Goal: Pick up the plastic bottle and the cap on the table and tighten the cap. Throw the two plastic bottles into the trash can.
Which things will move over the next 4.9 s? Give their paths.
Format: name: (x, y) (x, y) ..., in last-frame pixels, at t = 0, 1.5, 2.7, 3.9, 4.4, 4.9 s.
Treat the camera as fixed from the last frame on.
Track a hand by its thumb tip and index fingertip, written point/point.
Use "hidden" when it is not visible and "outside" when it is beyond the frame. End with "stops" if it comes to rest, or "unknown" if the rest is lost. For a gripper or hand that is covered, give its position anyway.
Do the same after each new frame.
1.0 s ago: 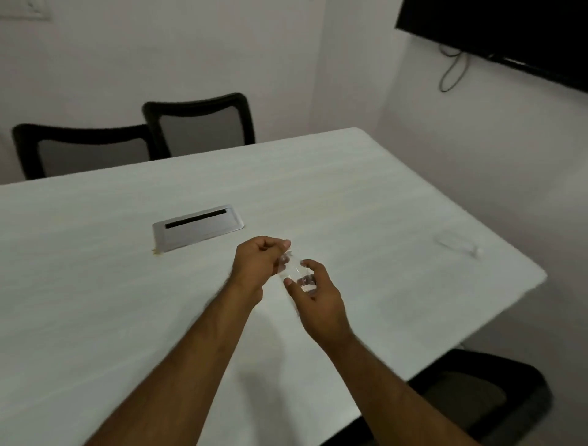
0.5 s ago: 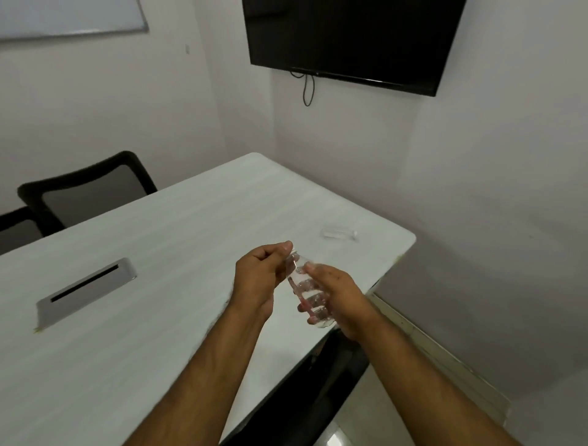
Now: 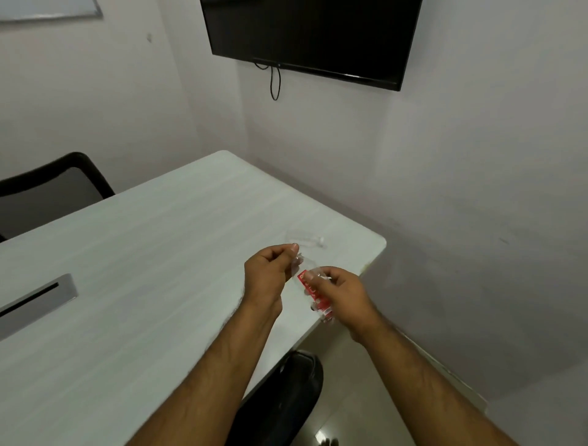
clear plastic bottle with red label: (315, 290) (105, 356) hidden hidden hidden hidden
clear plastic bottle with red label: (306, 239) (20, 438) hidden hidden hidden hidden
left hand: (296, 249)/(297, 248) outside unknown
right hand: (305, 272)/(307, 275) (71, 357)/(75, 375) unknown

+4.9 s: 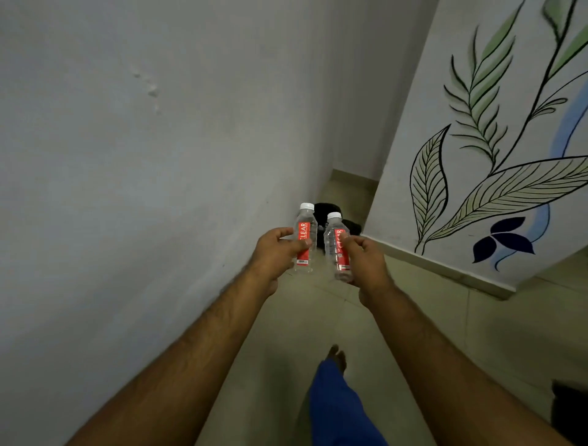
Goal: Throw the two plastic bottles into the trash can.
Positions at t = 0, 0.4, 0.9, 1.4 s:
clear plastic bottle with red label: (338, 247) (332, 184) (326, 192) (325, 216)
clear plastic bottle with red label: (304, 238) (317, 178) (318, 188) (319, 211)
left hand: (312, 234)/(301, 225) (320, 175)/(318, 174) (320, 187)/(319, 191) (321, 208)/(320, 214)
right hand: (343, 230)/(342, 234) (333, 174)/(335, 180) (328, 190)/(328, 193) (327, 216)/(328, 217)

